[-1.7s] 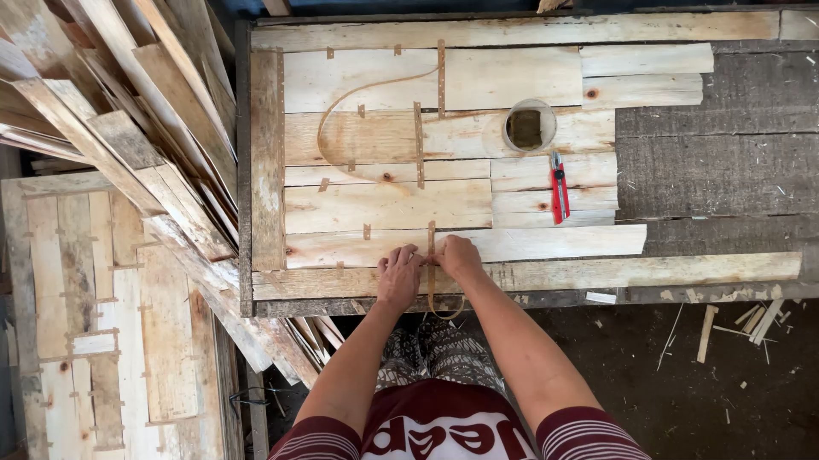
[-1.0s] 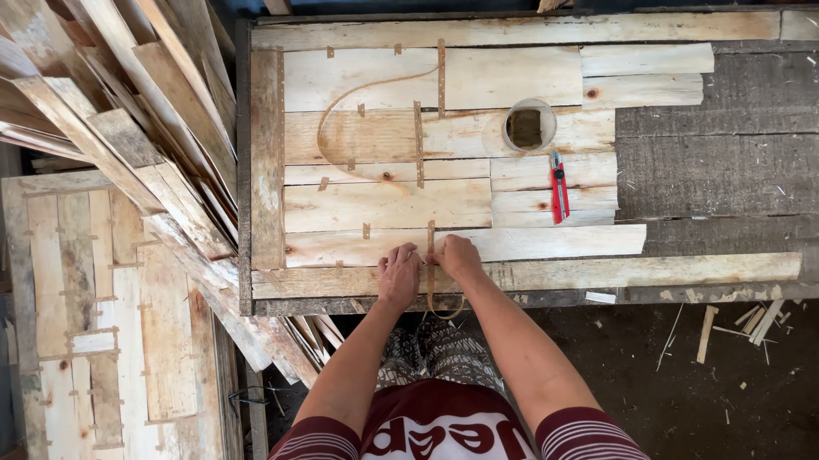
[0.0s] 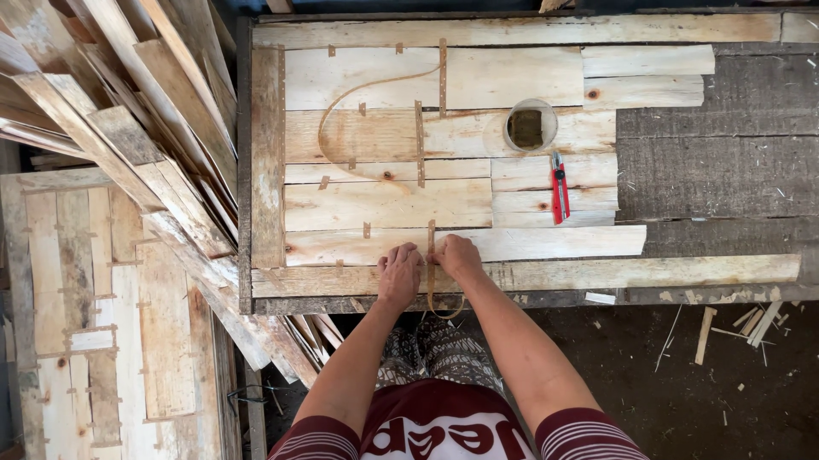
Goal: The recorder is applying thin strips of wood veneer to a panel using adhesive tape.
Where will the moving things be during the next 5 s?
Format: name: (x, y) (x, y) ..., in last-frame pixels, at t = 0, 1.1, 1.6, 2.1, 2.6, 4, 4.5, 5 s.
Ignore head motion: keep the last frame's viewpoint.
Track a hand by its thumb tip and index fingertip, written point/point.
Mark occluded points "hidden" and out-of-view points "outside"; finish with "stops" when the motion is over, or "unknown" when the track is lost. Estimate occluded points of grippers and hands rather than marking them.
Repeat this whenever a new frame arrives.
left hand: (417, 273)/(420, 261) (416, 270)/(424, 262) (421, 268)/(423, 259) (423, 265)/(420, 258) (413, 277)/(414, 266) (404, 271)/(410, 262) (421, 274)/(413, 274) (437, 300)/(421, 303)

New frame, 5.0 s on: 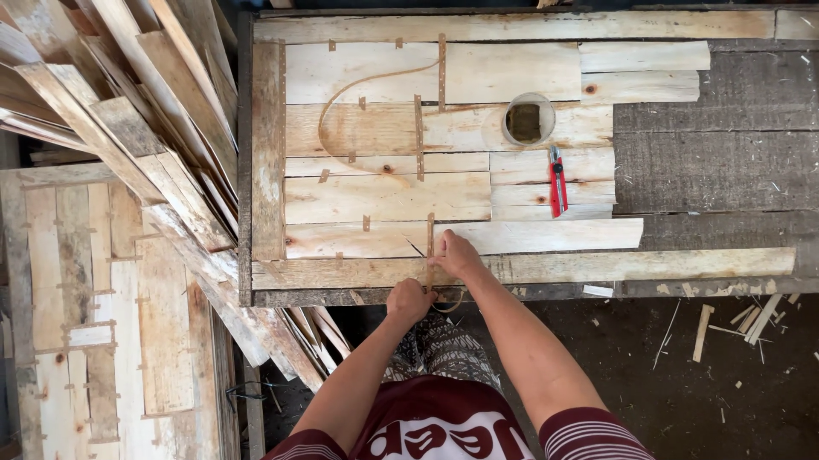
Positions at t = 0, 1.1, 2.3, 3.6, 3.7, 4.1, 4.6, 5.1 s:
strip of brown paper tape: (430, 284) (435, 276) (412, 284) (417, 307) (418, 304) (417, 306) (416, 307) (416, 312)
left hand: (436, 296)/(420, 299) (451, 293)/(442, 293) (408, 283)/(404, 287) (430, 281)/(433, 262) (428, 275)/(434, 249) (429, 271)/(431, 261) (429, 275)/(432, 262) (430, 281)/(434, 259)
right hand: (428, 263)/(446, 247) (427, 267)/(448, 244) (430, 266)/(448, 247) (429, 239)/(458, 239) (429, 238)/(454, 238) (429, 227)/(453, 242) (428, 225)/(452, 244) (430, 218)/(449, 247)

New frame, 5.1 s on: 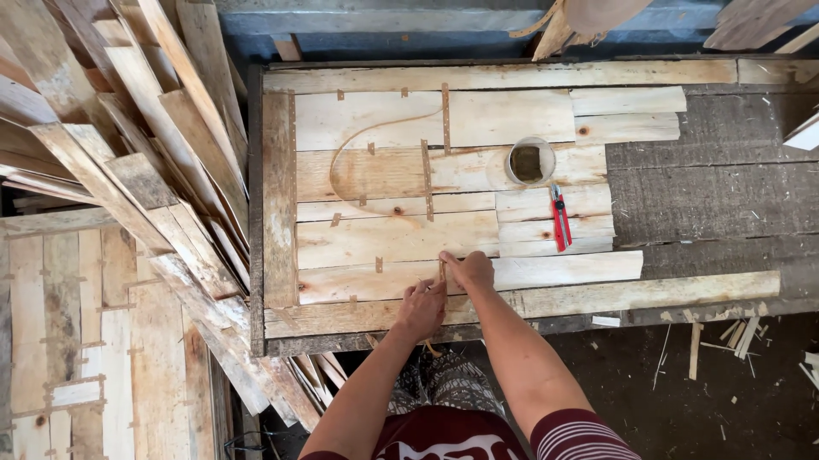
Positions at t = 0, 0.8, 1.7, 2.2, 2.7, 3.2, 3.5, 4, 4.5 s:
strip of brown paper tape: (430, 348) (471, 257) (532, 186) (528, 180) (520, 198) (501, 209) (493, 226) (470, 276) (444, 296)
left hand: (441, 316)/(444, 293) (465, 263)/(461, 264) (525, 195)/(529, 212) (525, 192)/(531, 206) (521, 204)/(525, 220) (498, 224)/(507, 237) (485, 242)/(494, 258) (411, 299)/(413, 283) (412, 296)/(419, 278)
right hand: (439, 253)/(458, 280) (477, 261)/(470, 259) (539, 178)/(542, 181) (524, 182)/(551, 161) (522, 180)/(545, 174) (507, 209)/(509, 207) (493, 224)/(495, 223) (471, 271)/(471, 269) (451, 297)/(452, 296)

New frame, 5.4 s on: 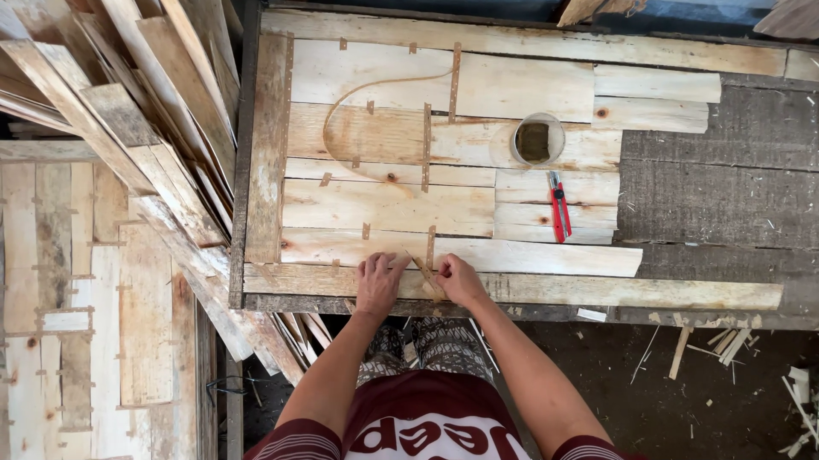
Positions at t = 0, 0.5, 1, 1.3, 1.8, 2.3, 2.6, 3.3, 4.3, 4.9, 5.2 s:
left hand: (396, 274)/(408, 258) (388, 283)/(414, 261) (387, 288)/(417, 260) (388, 289)/(417, 260) (390, 288)/(417, 260) stops
right hand: (435, 278)/(444, 274) (432, 278)/(441, 273) (431, 278)/(440, 274) (432, 278)/(440, 272) (432, 277)/(440, 271) (432, 280)/(443, 275) (437, 266)/(443, 267) (415, 260)/(435, 260) (416, 262)/(435, 258) (414, 266)/(436, 259) (416, 271)/(437, 258)

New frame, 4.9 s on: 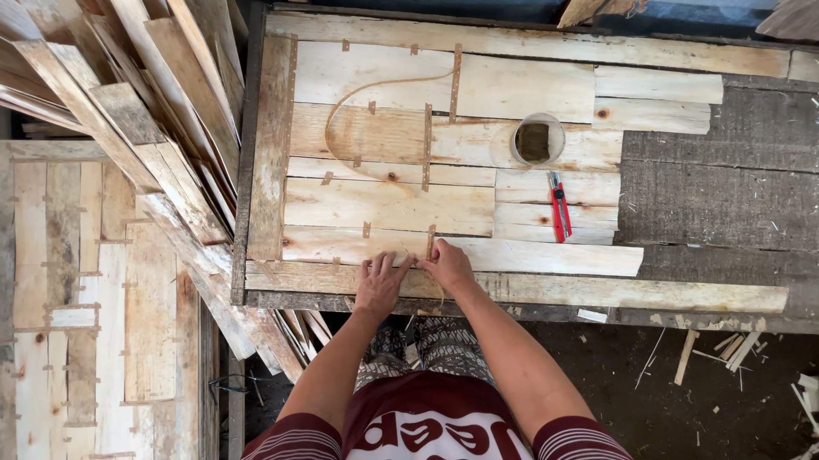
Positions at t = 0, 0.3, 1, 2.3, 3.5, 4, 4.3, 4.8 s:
left hand: (391, 283)/(411, 253) (389, 282)/(411, 253) (389, 282)/(411, 253) (393, 280)/(411, 252) (399, 278)/(406, 249) (397, 276)/(407, 249) (396, 276)/(406, 250) (423, 289)/(415, 286)

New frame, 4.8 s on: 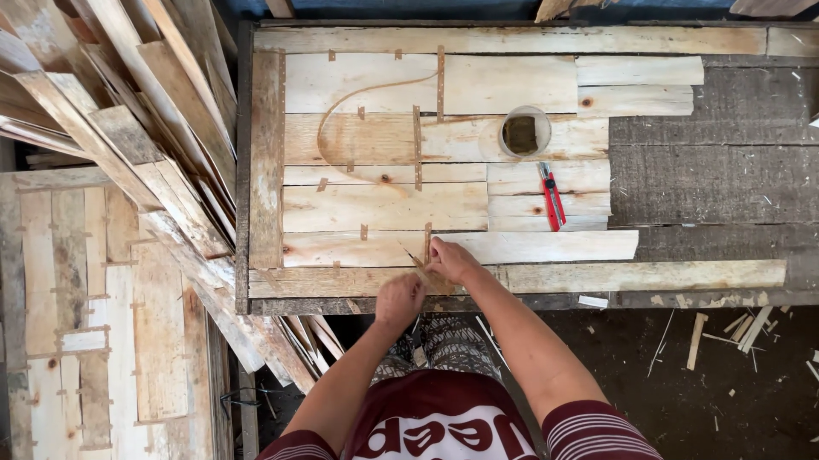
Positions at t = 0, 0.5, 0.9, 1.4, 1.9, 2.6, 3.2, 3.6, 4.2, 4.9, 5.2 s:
left hand: (422, 285)/(414, 282) (450, 290)/(455, 301) (453, 295)/(452, 305) (501, 324)/(501, 307) (399, 262)/(394, 261) (397, 263)/(393, 249) stops
right hand: (426, 269)/(437, 255) (425, 275)/(437, 255) (425, 280)/(436, 252) (424, 282)/(436, 249) (432, 265)/(439, 253) (423, 268)/(436, 252) (412, 258)/(429, 249) (412, 258)/(434, 252) (422, 269)/(436, 250) (425, 284)/(430, 267) (475, 256)/(478, 235)

